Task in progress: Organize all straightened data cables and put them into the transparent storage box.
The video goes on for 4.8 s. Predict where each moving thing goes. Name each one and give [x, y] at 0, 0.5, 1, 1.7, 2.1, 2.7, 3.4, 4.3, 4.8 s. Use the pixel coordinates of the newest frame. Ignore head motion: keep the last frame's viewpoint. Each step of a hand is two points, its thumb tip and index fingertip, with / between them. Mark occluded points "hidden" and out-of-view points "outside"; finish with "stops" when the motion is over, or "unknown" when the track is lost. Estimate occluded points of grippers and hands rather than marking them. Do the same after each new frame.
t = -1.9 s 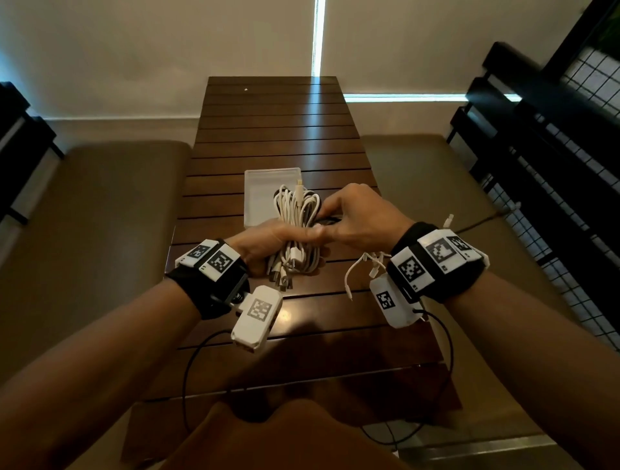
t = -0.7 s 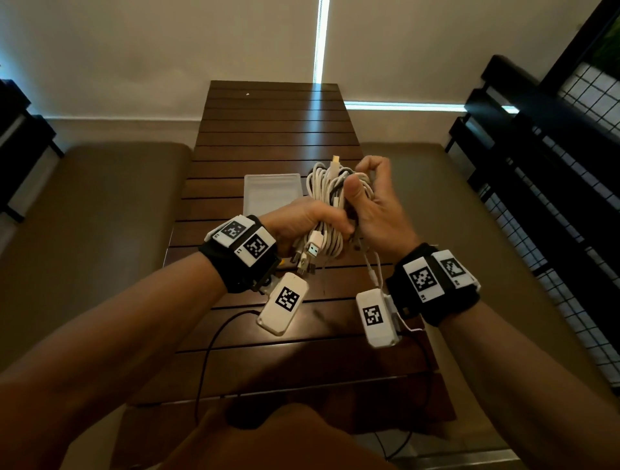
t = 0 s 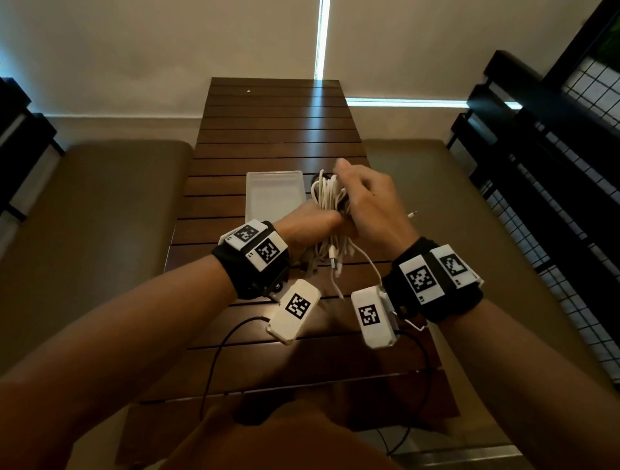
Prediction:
bundle of white data cables: [330, 213] [340, 201] [340, 208] [292, 191] [275, 193] [276, 186] [273, 185] [253, 183] [278, 178]
left hand: [348, 231]/[356, 227] [359, 225]/[360, 205] [356, 229]/[361, 210] [319, 173]/[320, 174] [297, 185]/[292, 187] [302, 174]/[297, 180] [297, 165]/[300, 180] [270, 161]/[281, 169] [307, 182]/[295, 175]
right hand: [336, 158]/[324, 189] [320, 184]/[335, 193] [320, 190]/[340, 190] [316, 236]/[321, 253] [328, 242]/[327, 247] [334, 219]/[327, 197] [348, 212]/[339, 215] [308, 211]/[302, 229] [313, 194]/[322, 223]

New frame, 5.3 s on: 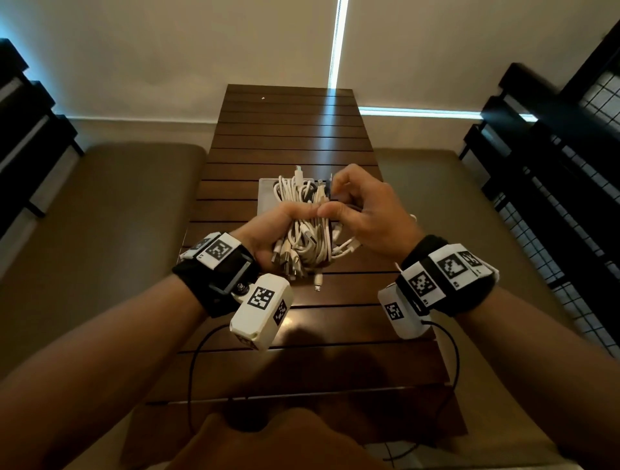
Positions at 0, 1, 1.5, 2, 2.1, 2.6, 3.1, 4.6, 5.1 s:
bundle of white data cables: [302, 225] [321, 250] [322, 241] [321, 237] [320, 239] [310, 232] [302, 219] [280, 212] [284, 225]
left hand: [330, 210]/[346, 216] [350, 251]/[357, 256] [346, 269]/[349, 262] [342, 261]/[340, 250] [340, 262]/[341, 249] [330, 250]/[328, 236] [322, 237]/[323, 221] [309, 215]/[308, 218] [314, 228]/[316, 224]
right hand: [317, 204]/[329, 194] [319, 190]/[335, 208] [327, 176]/[335, 203] [338, 174]/[333, 169] [327, 185]/[322, 174] [327, 211]/[321, 199] [314, 195]/[314, 184] [304, 208]/[301, 201] [300, 195]/[298, 188]

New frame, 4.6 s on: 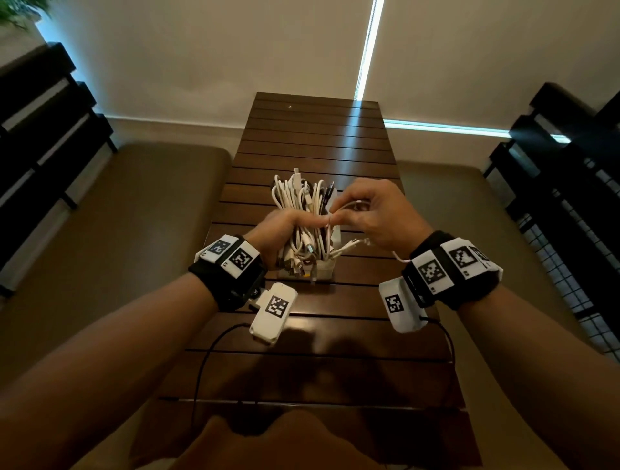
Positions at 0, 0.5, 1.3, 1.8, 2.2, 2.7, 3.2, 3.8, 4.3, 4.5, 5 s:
bundle of white data cables: [306, 221] [310, 234] [313, 232] [293, 216] [289, 216] [298, 223] [309, 239] [315, 246] [285, 234] [285, 222] [289, 232]
transparent storage box: [312, 228] [312, 228] [312, 228] [312, 228] [312, 228] [312, 228] [312, 228] [312, 228] [312, 228] [312, 228] [309, 209]
left hand: [335, 226]/[332, 228] [339, 239]/[341, 235] [341, 238]/[340, 237] [315, 216]/[326, 198] [308, 207]/[308, 201] [318, 220]/[318, 209] [330, 225]/[344, 229] [340, 251]/[348, 241] [301, 252]/[300, 239] [290, 248]/[289, 232] [287, 259]/[291, 239]
right hand: [330, 219]/[328, 212] [327, 205]/[326, 198] [345, 197]/[352, 198] [350, 235]/[342, 227] [341, 269]/[325, 256] [336, 218]/[345, 208] [323, 237]/[320, 194] [323, 240]/[341, 204] [309, 213]/[314, 203] [319, 254]/[322, 234] [321, 290]/[313, 272]

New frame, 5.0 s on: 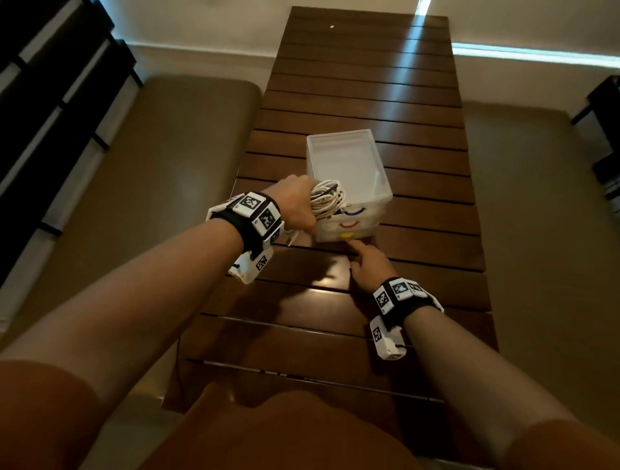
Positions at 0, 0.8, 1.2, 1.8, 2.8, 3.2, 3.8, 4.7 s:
bundle of white data cables: [321, 202] [317, 200] [316, 210] [323, 269] [339, 301] [346, 305] [367, 291] [351, 288]
transparent storage box: [349, 180] [349, 182] [357, 202] [350, 207] [350, 207] [350, 207] [347, 216] [356, 225]
clear drawer with yellow handle: [347, 234] [346, 260] [334, 292] [339, 358] stops
left hand: [318, 233]/[324, 210] [316, 231]/[323, 205] [315, 240]/[322, 216] [319, 270]/[352, 221] [349, 294]/[393, 263] [337, 308]/[402, 261] [337, 246]/[340, 217] [339, 259]/[331, 204]
right hand: [354, 265]/[346, 242] [352, 279]/[349, 273] [340, 317]/[336, 317] [360, 245]/[349, 248] [321, 314]/[331, 283] [336, 308]/[340, 293] [353, 315]/[372, 310] [333, 297]/[370, 285]

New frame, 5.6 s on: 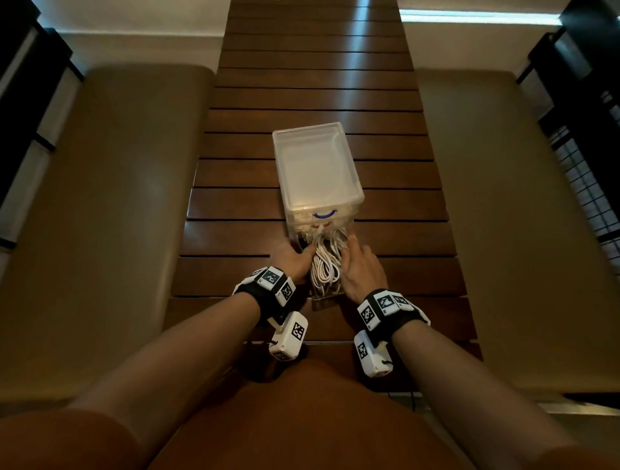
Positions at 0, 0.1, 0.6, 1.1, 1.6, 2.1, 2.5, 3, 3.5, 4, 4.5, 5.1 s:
bundle of white data cables: [326, 262] [326, 262] [316, 256] [315, 256] [313, 256] [315, 253] [312, 252] [317, 250] [320, 241] stops
clear drawer with yellow handle: [327, 275] [327, 274] [318, 264] [319, 254] stops
left hand: [317, 240]/[308, 243] [311, 243]/[297, 239] [306, 243]/[296, 232] [313, 233]/[307, 232] [315, 238]/[309, 236] [319, 253]/[310, 233] [302, 256]/[305, 244] [315, 265]/[313, 236] [315, 261]/[318, 232] [310, 258]/[310, 230] [315, 259]/[311, 216] [318, 195]/[323, 164]
right hand: [343, 249]/[345, 236] [343, 251]/[343, 229] [325, 252]/[333, 228] [321, 253]/[328, 231] [322, 253]/[325, 234] [318, 262]/[326, 231] [314, 266]/[318, 236] [319, 265]/[320, 232] [306, 263]/[314, 234] [307, 263]/[312, 233] [302, 271]/[311, 232] [306, 264]/[302, 234]

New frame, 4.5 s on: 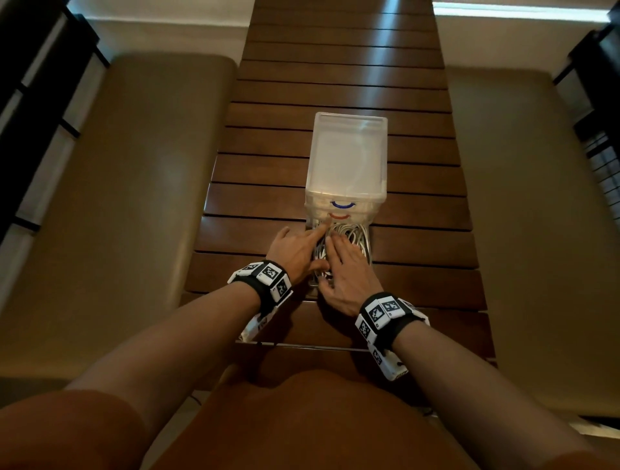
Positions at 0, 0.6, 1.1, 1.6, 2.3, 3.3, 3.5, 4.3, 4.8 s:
bundle of white data cables: [337, 244] [339, 243] [340, 243] [339, 238] [340, 238] [338, 226] [338, 224] stops
clear drawer with yellow handle: [339, 258] [339, 258] [339, 258] [339, 258] [340, 246] [338, 231] [339, 228] [340, 221] [342, 220]
left hand: [331, 263]/[329, 218] [339, 200]/[347, 168] [341, 200]/[352, 169] [337, 199]/[352, 164] [338, 200]/[352, 165] [340, 191]/[353, 160] [341, 188]/[353, 157] [322, 219]/[301, 180] [325, 212]/[318, 195]
right hand: [317, 274]/[328, 235] [321, 268]/[318, 236] [324, 262]/[320, 233] [322, 258]/[327, 224] [313, 253]/[323, 225] [332, 252]/[325, 229] [333, 244]/[327, 219] [352, 217]/[370, 197] [348, 215]/[361, 200]

